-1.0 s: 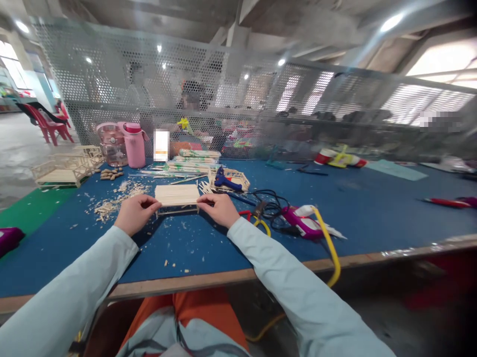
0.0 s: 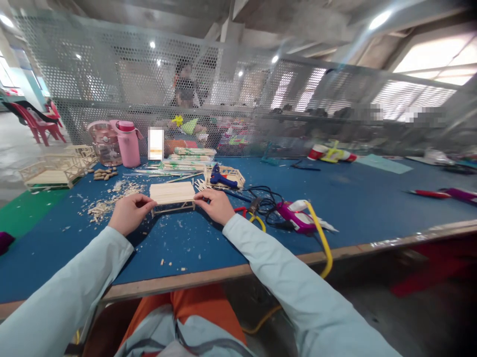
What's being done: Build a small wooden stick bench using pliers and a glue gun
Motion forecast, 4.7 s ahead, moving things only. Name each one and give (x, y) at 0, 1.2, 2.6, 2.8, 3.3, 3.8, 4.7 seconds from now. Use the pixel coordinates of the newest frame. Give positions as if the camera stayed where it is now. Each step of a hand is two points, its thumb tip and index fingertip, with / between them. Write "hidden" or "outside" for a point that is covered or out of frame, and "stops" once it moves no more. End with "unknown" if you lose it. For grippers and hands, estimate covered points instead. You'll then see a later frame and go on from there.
small wooden stick bench: (173, 195) (171, 197) (174, 192) (165, 181) (159, 176) (157, 180) (150, 178)
thin wooden stick: hidden hidden (192, 201) (172, 169) (167, 162) (162, 158) hidden
left hand: (156, 202)/(153, 206) (155, 203)/(151, 207) (165, 201)/(174, 200) (154, 180)/(157, 180) (145, 178)/(150, 175) (139, 177)/(145, 178) unknown
right hand: (196, 200)/(195, 203) (195, 205)/(190, 204) (223, 178)/(215, 183) (215, 184)/(209, 190) (166, 207)/(167, 195) (146, 228)/(141, 211) (158, 170)/(160, 168)

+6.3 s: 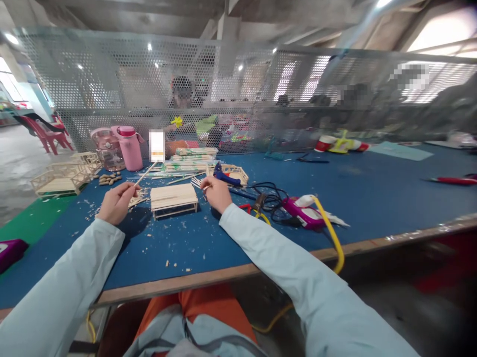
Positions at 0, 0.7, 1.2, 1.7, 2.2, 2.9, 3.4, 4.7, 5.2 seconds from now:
thin wooden stick: (145, 174) (179, 192) (181, 206) (180, 204) (182, 204) (178, 204) (177, 203) (190, 199) (175, 182)
blue-handled cutting pliers: (238, 194) hidden hidden hidden hidden hidden hidden hidden (230, 199)
left hand: (136, 188)/(142, 190) (136, 188)/(139, 191) (153, 203)/(151, 197) (153, 206)/(153, 195) (156, 208)/(153, 195) (156, 208)/(152, 195) (154, 209)/(151, 194) (189, 201)/(190, 209) (170, 189)/(172, 197)
right hand: (205, 186)/(199, 187) (204, 191)/(199, 192) (208, 202)/(204, 204) (208, 201)/(205, 204) (209, 201)/(205, 204) (197, 201)/(195, 203) (196, 200)/(193, 202) (191, 200)/(189, 203) (216, 182)/(219, 184)

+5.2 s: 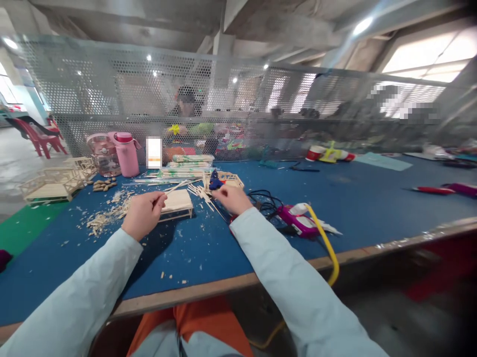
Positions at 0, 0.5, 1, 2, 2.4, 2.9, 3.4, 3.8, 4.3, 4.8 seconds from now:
thin wooden stick: (171, 189) (172, 183) (199, 213) (181, 192) (180, 198) (183, 200) (186, 201) (181, 210) (185, 217) (172, 211)
blue-handled cutting pliers: (226, 206) (219, 185) (206, 189) (192, 207) (190, 209) (190, 213) (194, 212) (218, 197) (211, 203) hidden
left hand: (167, 197)/(168, 204) (165, 194)/(171, 198) (190, 217)/(193, 230) (176, 200)/(180, 211) (177, 204)/(180, 218) (180, 205)/(179, 222) (185, 204)/(183, 221) (184, 211)/(193, 210) (184, 218)/(186, 194) (137, 192)/(139, 189)
right hand: (212, 189)/(215, 191) (220, 187)/(221, 179) (214, 232)/(198, 203) (213, 232)/(186, 199) (212, 231)/(185, 199) (206, 231)/(189, 197) (210, 228)/(195, 195) (221, 215)/(213, 192) (200, 207)/(198, 197) (191, 206)/(189, 208)

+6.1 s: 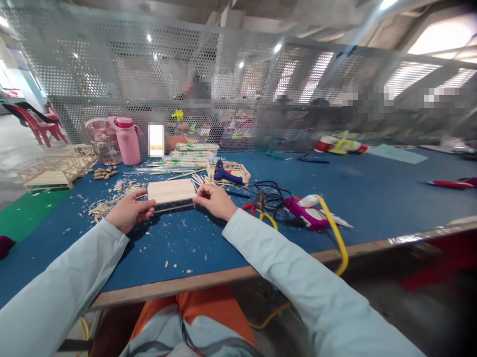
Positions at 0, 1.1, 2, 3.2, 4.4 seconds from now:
small wooden stick bench: (172, 193) (172, 193) (172, 193) (173, 194) (182, 184)
thin wooden stick: (174, 202) (175, 202) (175, 200) (173, 200) (180, 186)
left hand: (155, 203)/(149, 190) (154, 202)/(146, 187) (154, 201)/(151, 208) (151, 200)/(150, 208) (159, 183)/(157, 184)
right hand: (194, 199)/(200, 200) (194, 200)/(198, 198) (195, 197)/(197, 197) (195, 204)/(197, 197) (200, 184)/(202, 184)

